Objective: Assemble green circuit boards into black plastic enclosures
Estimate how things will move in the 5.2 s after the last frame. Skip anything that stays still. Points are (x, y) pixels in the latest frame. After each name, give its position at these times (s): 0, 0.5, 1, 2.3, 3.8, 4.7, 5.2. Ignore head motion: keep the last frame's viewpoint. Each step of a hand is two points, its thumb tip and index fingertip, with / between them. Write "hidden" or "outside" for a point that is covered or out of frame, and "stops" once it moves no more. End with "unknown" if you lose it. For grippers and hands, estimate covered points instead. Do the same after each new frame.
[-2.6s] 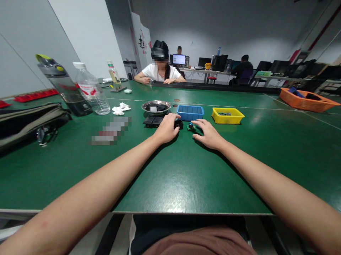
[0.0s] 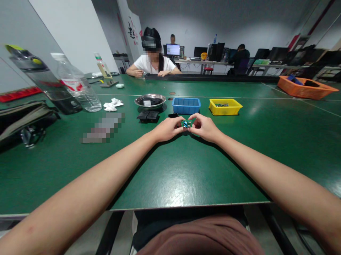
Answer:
right hand: (188, 130)/(188, 123) (187, 130)/(190, 129) stops

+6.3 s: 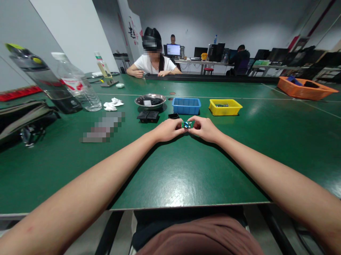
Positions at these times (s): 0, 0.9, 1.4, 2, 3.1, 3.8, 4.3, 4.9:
left hand: (187, 131)/(181, 131) (184, 128)/(183, 128) (185, 129)/(183, 130) (187, 131)/(183, 130) (187, 132)/(180, 131) (186, 131)/(180, 131) (186, 131)/(181, 131) (186, 130)/(186, 125)

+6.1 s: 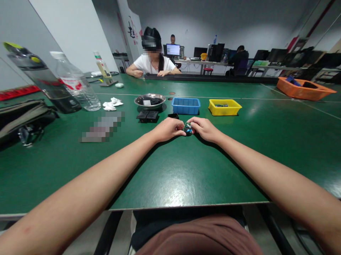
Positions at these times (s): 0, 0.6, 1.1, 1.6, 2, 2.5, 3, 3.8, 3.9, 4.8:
left hand: (187, 135)/(181, 134) (188, 136)/(189, 124) (189, 134)/(187, 125) (189, 130)/(181, 124) (190, 134)/(189, 121) (186, 130)/(182, 128) (186, 131)/(182, 129) (185, 128)/(182, 125) stops
right hand: (190, 124)/(185, 126) (189, 124)/(190, 131) (188, 123)/(188, 130) (186, 126)/(186, 129) (186, 130)/(192, 129) (184, 131)/(187, 127) (184, 131)/(187, 122) (188, 127)/(189, 130) (187, 127)/(190, 131) (188, 129)/(188, 129)

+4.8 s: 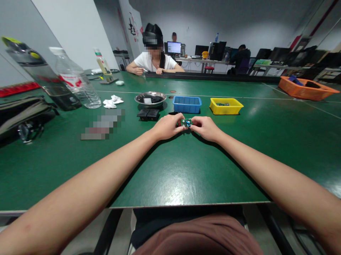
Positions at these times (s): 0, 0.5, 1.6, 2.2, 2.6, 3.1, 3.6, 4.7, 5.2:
left hand: (186, 129)/(183, 124) (186, 127)/(184, 125) (187, 128)/(182, 127) (181, 125)/(181, 125) (180, 124)/(181, 125) (184, 121)/(185, 123) stops

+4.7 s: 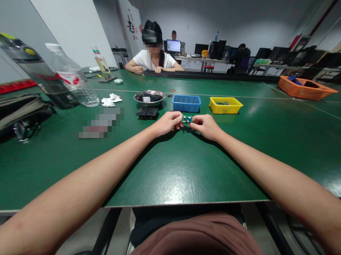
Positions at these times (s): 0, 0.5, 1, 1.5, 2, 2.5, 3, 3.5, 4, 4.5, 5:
right hand: (188, 125)/(193, 129) (188, 125)/(192, 129) (188, 125)/(193, 129) (188, 124)/(193, 129) (188, 124)/(192, 128) (188, 125)/(190, 125) (188, 125)/(190, 126) (188, 124)/(190, 124) stops

